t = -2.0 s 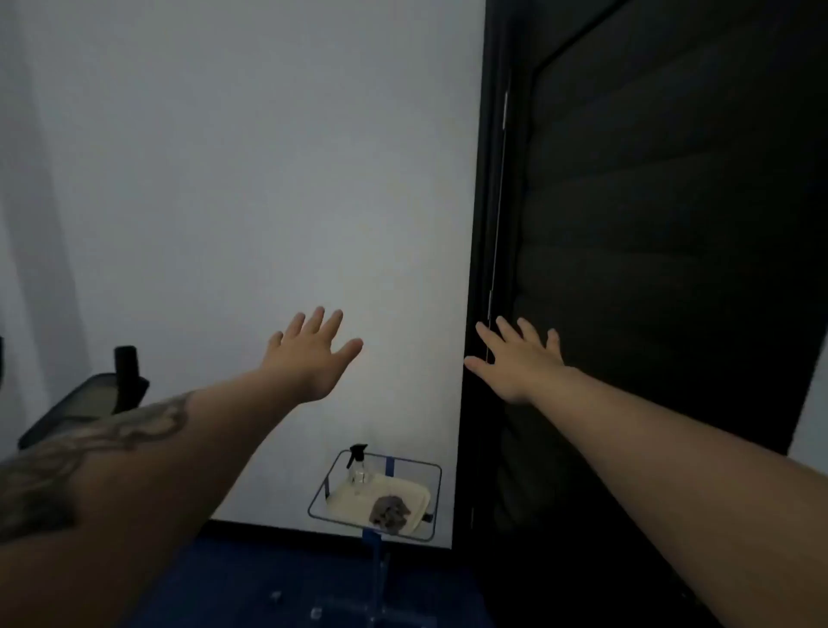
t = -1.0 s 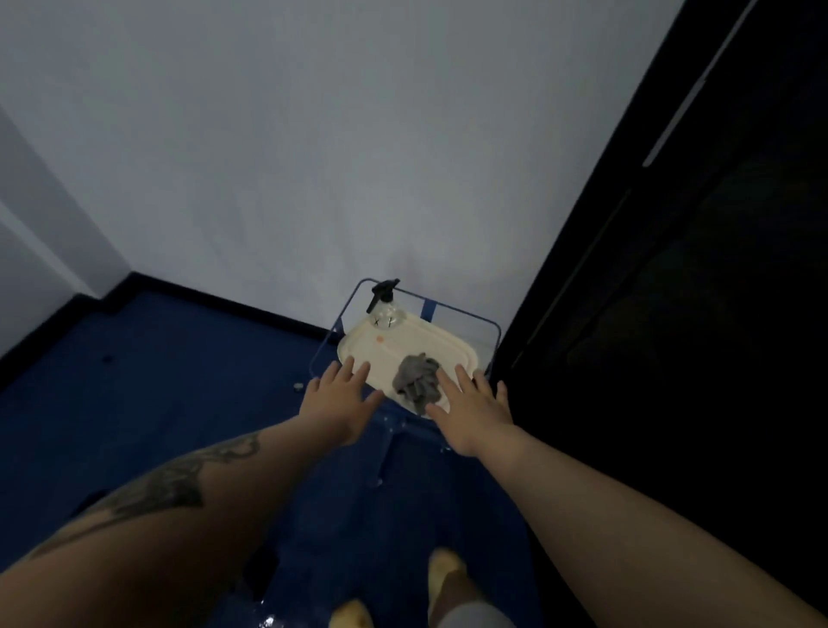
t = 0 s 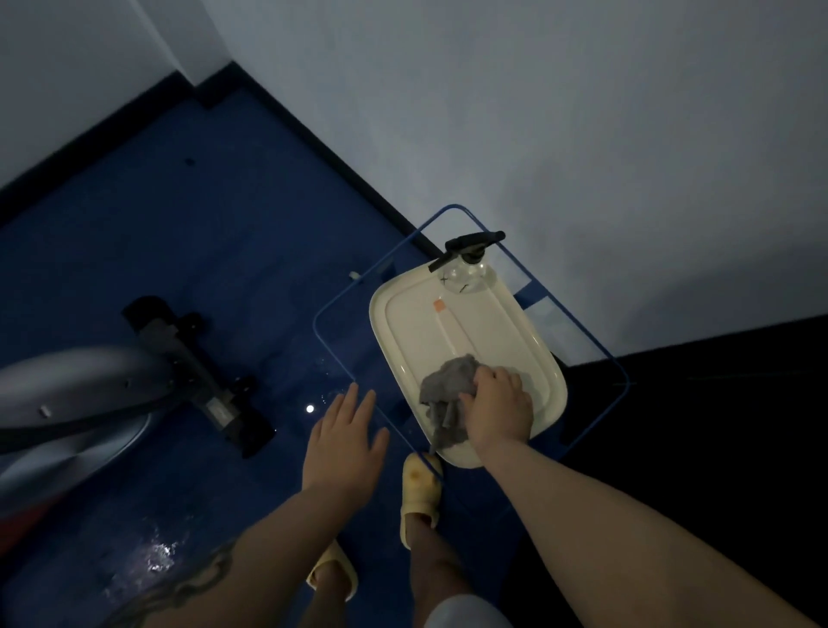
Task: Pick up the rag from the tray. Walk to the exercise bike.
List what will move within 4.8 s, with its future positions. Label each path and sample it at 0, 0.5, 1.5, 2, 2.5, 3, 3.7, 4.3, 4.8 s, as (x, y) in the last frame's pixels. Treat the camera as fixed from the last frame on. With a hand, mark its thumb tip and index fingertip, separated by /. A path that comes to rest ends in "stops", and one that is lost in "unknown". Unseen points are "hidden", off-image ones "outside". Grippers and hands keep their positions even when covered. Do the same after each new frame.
gray cleaning rag: (449, 396) (276, 437) outside outside outside outside outside outside outside
left hand: (383, 423)/(367, 382) (204, 511)/(172, 471) outside outside outside outside outside outside outside
right hand: (463, 386)/(476, 377) (261, 446)/(275, 436) outside outside outside outside outside outside outside

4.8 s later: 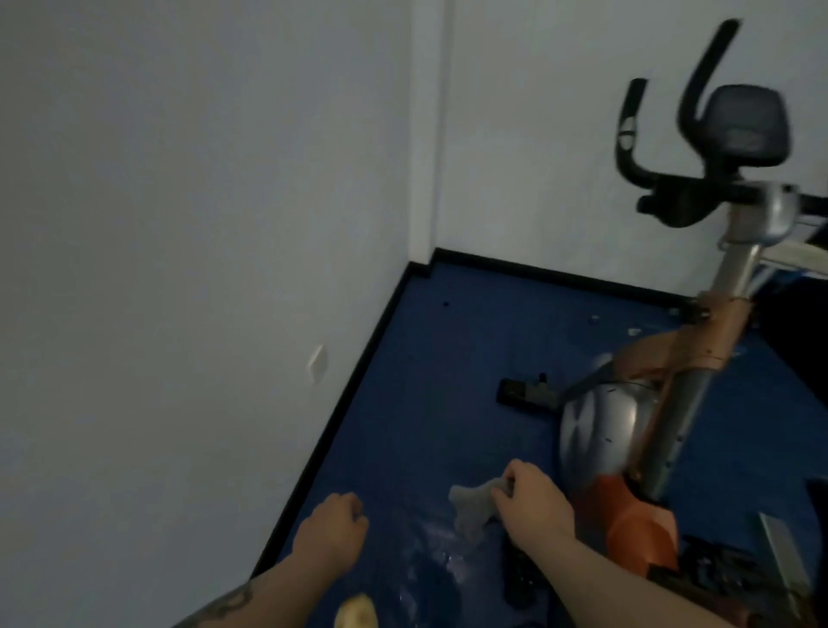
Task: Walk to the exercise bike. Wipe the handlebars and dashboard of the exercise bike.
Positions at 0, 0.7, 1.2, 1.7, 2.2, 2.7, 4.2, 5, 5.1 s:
gray cleaning rag: (476, 505) (617, 284) (695, 165) (686, 179) (670, 176) (672, 198) (671, 171) (681, 185) (684, 172)
left hand: (360, 515)/(361, 514) (574, 254)/(582, 247) (639, 172)/(651, 157) (648, 180)/(664, 166) (659, 178)/(669, 164) (656, 169)/(661, 173) (632, 168)/(654, 183) (662, 174)/(675, 182) (662, 172)/(673, 182)
right hand: (498, 483)/(505, 489) (648, 270)/(654, 271) (719, 127)/(725, 127) (665, 197)/(670, 174) (673, 189)/(682, 173) (684, 177)/(682, 174) (663, 169)/(656, 171) (684, 174)/(685, 180) (693, 162)/(688, 175)

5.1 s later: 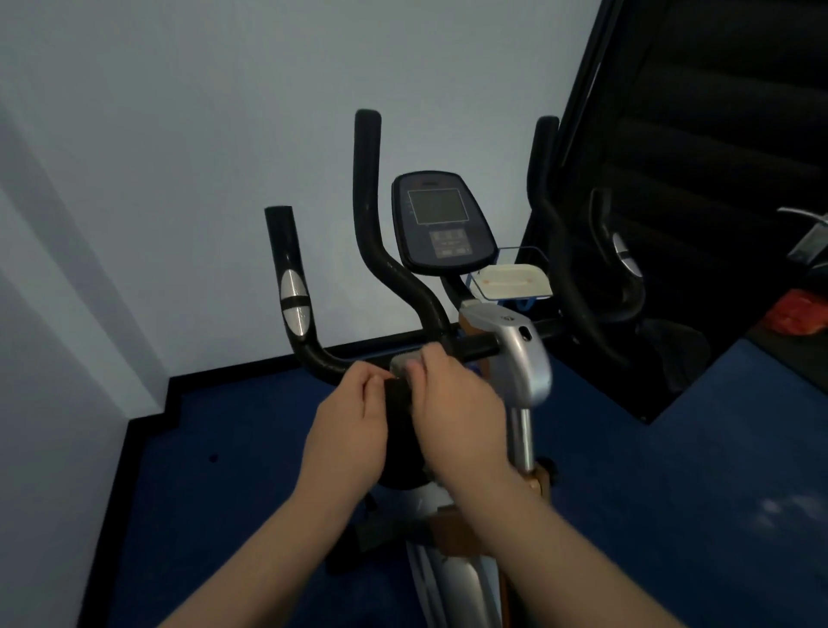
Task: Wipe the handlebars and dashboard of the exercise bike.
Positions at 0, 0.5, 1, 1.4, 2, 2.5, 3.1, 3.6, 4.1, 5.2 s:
gray cleaning rag: (406, 366) (419, 312) (429, 331) (424, 310) (422, 305) (415, 299) (429, 294) (383, 270) (368, 215) (443, 308)
left hand: (376, 374)/(397, 388) (374, 373)/(397, 380) (370, 331)/(380, 327) (299, 209)/(305, 194) (299, 223)/(303, 211) stops
right hand: (411, 355)/(415, 363) (409, 286)/(416, 286) (429, 329)/(439, 340) (415, 279)/(426, 286) (419, 294)/(438, 273) (404, 299)/(408, 269) (438, 287)/(417, 276) (355, 254)/(370, 255) (347, 207)/(360, 197) (420, 322)/(433, 310)

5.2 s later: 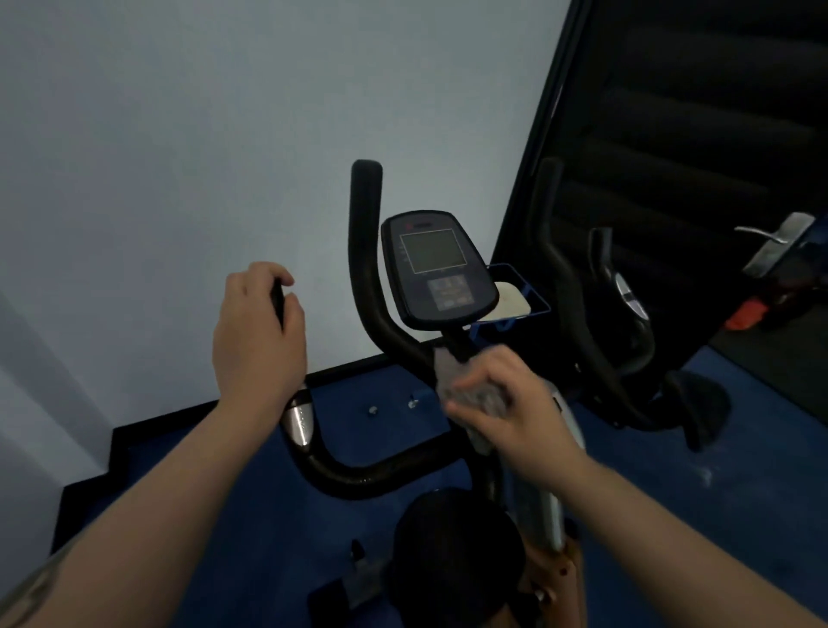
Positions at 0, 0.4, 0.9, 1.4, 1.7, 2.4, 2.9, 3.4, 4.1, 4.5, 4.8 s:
gray cleaning rag: (471, 394) (494, 445) (443, 379) (444, 337) (359, 219) (386, 176) (384, 258) (340, 285) (369, 290) (457, 372) (521, 496)
left hand: (286, 294)/(290, 281) (283, 295)/(289, 282) (282, 296)/(289, 284) (283, 292)/(290, 280) (286, 291)/(290, 280) (289, 294)/(295, 283) (284, 295)/(292, 283) (286, 296)/(289, 286) (285, 295)/(291, 283) (361, 340)/(359, 288) (421, 412)/(437, 375)
right hand: (445, 410)/(459, 396) (461, 456)/(474, 446) (410, 378)/(425, 373) (427, 333)/(431, 323) (363, 242)/(353, 221) (385, 158)/(373, 139) (383, 257)/(382, 268) (348, 283)/(344, 270) (359, 297)/(351, 280) (453, 386)/(441, 364) (498, 503)/(496, 466)

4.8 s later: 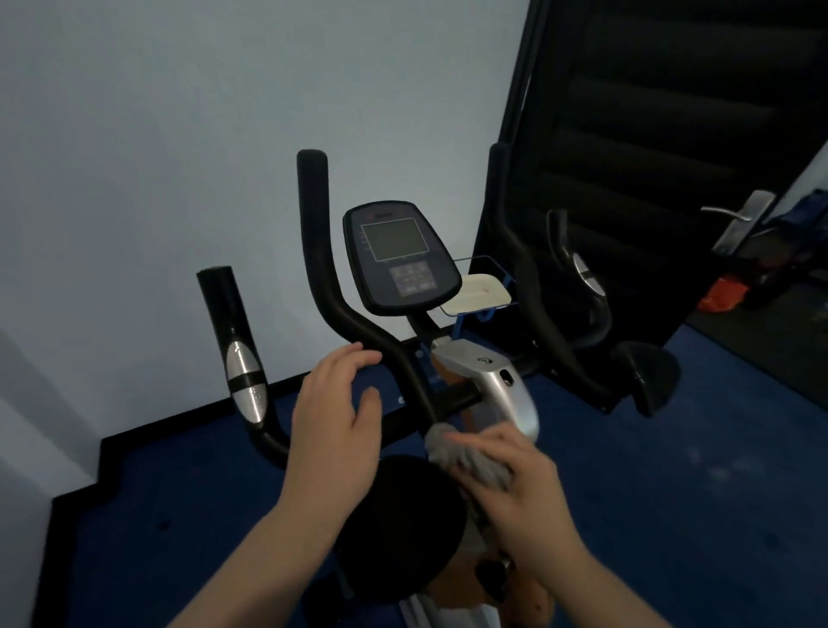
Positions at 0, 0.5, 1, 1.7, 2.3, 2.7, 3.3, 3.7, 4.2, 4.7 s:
gray cleaning rag: (466, 458) (459, 390) (370, 370) (347, 442) (278, 452) (229, 404) (199, 320) (211, 337) (237, 417) (239, 425)
left hand: (370, 385)/(385, 350) (356, 412)/(362, 381) (296, 417)/(319, 381) (230, 367)/(228, 333) (231, 367)/(230, 336) (206, 305)/(194, 251) (149, 286)/(195, 262) (167, 282)/(202, 259) (260, 261)/(247, 300) (252, 255)/(234, 298)
right hand: (447, 468)/(440, 431) (469, 403)/(457, 389) (366, 386)/(348, 359) (332, 456)/(362, 440) (237, 425)/(272, 432) (218, 315)/(240, 345) (191, 292)/(184, 253) (193, 326)/(219, 322) (213, 398)/(246, 380) (246, 378)/(262, 367)

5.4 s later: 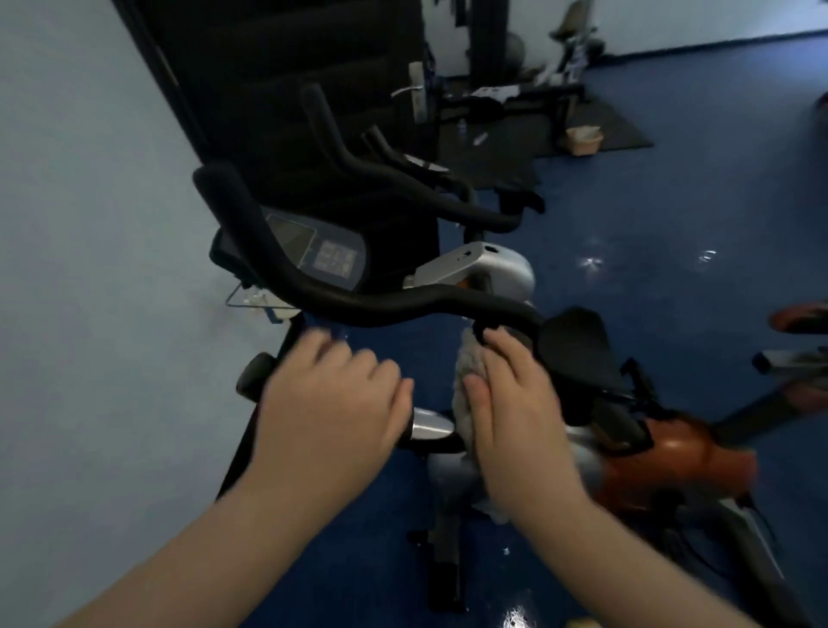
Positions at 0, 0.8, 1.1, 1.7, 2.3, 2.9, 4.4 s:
gray cleaning rag: (471, 401) (484, 354) (462, 380) (483, 388) (449, 290) (475, 289) (432, 332)
left hand: (394, 370)/(366, 399) (409, 377)/(378, 425) (412, 376)/(380, 426) (409, 378)/(380, 431) (426, 368)/(412, 427) (427, 361)/(413, 415) (422, 360)/(408, 417)
right hand: (474, 374)/(474, 340) (476, 344)/(499, 320) (468, 354)/(479, 315) (480, 372)/(487, 359) (425, 286)/(433, 281) (459, 290)/(459, 279) (439, 339)/(427, 330)

